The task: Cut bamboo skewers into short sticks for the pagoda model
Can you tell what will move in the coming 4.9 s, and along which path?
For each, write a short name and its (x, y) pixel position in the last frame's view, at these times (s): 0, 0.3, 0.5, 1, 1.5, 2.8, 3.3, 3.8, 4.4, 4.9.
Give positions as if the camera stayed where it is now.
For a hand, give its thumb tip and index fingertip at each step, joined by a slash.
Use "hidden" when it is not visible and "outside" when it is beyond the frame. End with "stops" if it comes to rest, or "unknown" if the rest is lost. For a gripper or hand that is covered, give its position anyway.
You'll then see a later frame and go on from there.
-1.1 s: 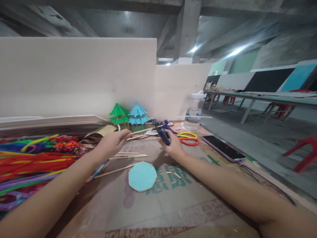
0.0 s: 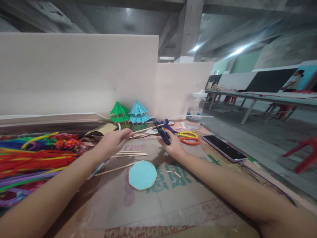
bamboo skewer: (145, 130) (146, 129) (147, 128) (147, 128) (147, 127) (143, 128) (136, 137) hidden hidden hidden
left hand: (130, 135)/(131, 137) (131, 134)/(131, 138) (131, 134)/(130, 138) (131, 134)/(131, 137) (132, 135)/(131, 138) (130, 133)/(129, 137) (124, 142)/(126, 142) (122, 142)/(124, 140) (130, 132)/(131, 134) (133, 137)/(134, 139)

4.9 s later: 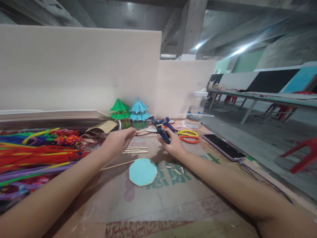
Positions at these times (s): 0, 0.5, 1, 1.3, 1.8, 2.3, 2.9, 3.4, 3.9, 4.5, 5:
bamboo skewer: (147, 129) (149, 127) (149, 127) (149, 127) (149, 127) (149, 126) (149, 126) (149, 126) (148, 125) (149, 125) (140, 132)
right hand: (157, 138)/(159, 134) (158, 138)/(160, 137) (156, 141)/(158, 137) (157, 140)/(158, 136) (157, 140)/(157, 136) (156, 141)/(157, 136) (156, 140)/(157, 136) (157, 140)/(159, 139) (157, 138)/(161, 141) (157, 137)/(161, 142) (156, 142)/(158, 135)

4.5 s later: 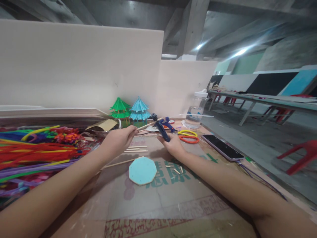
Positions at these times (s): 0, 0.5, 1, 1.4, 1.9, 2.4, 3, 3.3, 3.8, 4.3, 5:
dark blue cutting pliers: (161, 128) (162, 135) (160, 134) (160, 135) (164, 125) (164, 127) (163, 128) (163, 128) (163, 128) (162, 127) (162, 132)
bamboo skewer: (149, 124) (140, 131) (131, 133) hidden hidden hidden hidden hidden hidden hidden hidden
bamboo skewer: hidden hidden hidden hidden (146, 110) (147, 123) (148, 124) (148, 124) (149, 124) (147, 124) (132, 135)
left hand: (135, 132)/(133, 134) (129, 135)/(130, 137) (122, 143)/(121, 137) (122, 141)/(121, 136) (125, 120)/(124, 126) (128, 129)/(131, 132) (129, 131)/(133, 131) (132, 131)/(133, 134) (133, 131)/(133, 135) (131, 131)/(131, 134) (124, 140)/(123, 135)
right hand: (157, 136)/(161, 141) (156, 141)/(158, 134) (155, 142)/(157, 134) (155, 142)/(156, 134) (159, 134)/(160, 132) (158, 135)/(160, 130) (157, 137)/(159, 136) (157, 137)/(160, 137) (158, 136)/(162, 139) (158, 136)/(162, 139) (157, 139)/(159, 134)

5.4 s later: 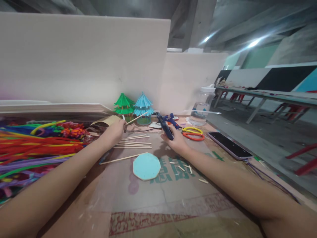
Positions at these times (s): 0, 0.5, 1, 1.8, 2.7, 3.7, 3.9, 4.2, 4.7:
bamboo skewer: (137, 118) (153, 118) (154, 121) (153, 121) (153, 120) (153, 121) (151, 122) (145, 119) (142, 118)
left hand: (127, 126)/(126, 127) (135, 123)/(136, 124) (136, 125)/(135, 128) (136, 125)/(136, 128) (137, 126)/(135, 130) (137, 127)/(135, 130) (137, 127)/(136, 130) (136, 124)/(135, 129) (135, 122)/(137, 131)
right hand: (160, 135)/(162, 130) (161, 133)/(164, 126) (161, 134)/(164, 129) (161, 134)/(163, 129) (162, 133)/(165, 134) (163, 132)/(169, 136) (163, 131)/(167, 136) (161, 134)/(164, 134) (162, 130)/(164, 133)

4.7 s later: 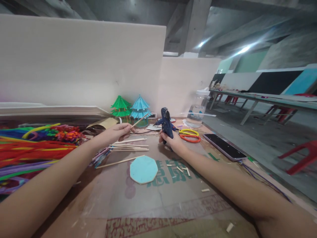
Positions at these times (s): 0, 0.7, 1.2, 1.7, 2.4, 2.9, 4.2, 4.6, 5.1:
dark blue cutting pliers: (167, 126) (165, 125) (96, 110) (71, 90) (80, 99) (76, 97) (92, 102) (99, 106) (99, 105)
bunch of small bamboo offcuts: (180, 169) (180, 169) (180, 169) (180, 169) (180, 169) (195, 170) hidden hidden hidden
left hand: (132, 125)/(134, 133) (139, 133)/(139, 129) (128, 111)/(128, 113) (99, 89)/(105, 80) (114, 93)/(107, 97) (113, 93)/(107, 97) (109, 95)/(110, 97) stops
right hand: (160, 133)/(161, 135) (159, 130)/(157, 130) (136, 151)/(128, 123) outside/(229, 229) (206, 184)/(198, 186) (203, 179)/(194, 172) (253, 228)/(242, 221) outside outside

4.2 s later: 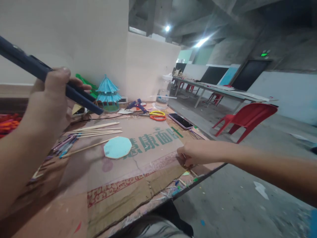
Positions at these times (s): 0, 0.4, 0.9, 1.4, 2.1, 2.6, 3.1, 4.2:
dark blue cutting pliers: (45, 74) (55, 82) (53, 80) (19, 64) (61, 86) (133, 120) (141, 117) (141, 117)
long bamboo skewer: (89, 147) (89, 147) (89, 147) (89, 147) (100, 145) (106, 143) hidden hidden
bundle of short bamboo sticks: (99, 131) (99, 131) (99, 131) (99, 131) (99, 131) (99, 131) (109, 127) (107, 105)
left hand: (64, 71)/(68, 73) (61, 70)/(66, 73) (61, 70)/(64, 73) (70, 69)/(66, 75) (111, 101)/(112, 100) (100, 143)/(99, 126) (102, 136)/(104, 132) (113, 123)/(113, 129)
right hand: (190, 164)/(186, 163) (208, 176)/(211, 179) (199, 187)/(212, 191) unknown

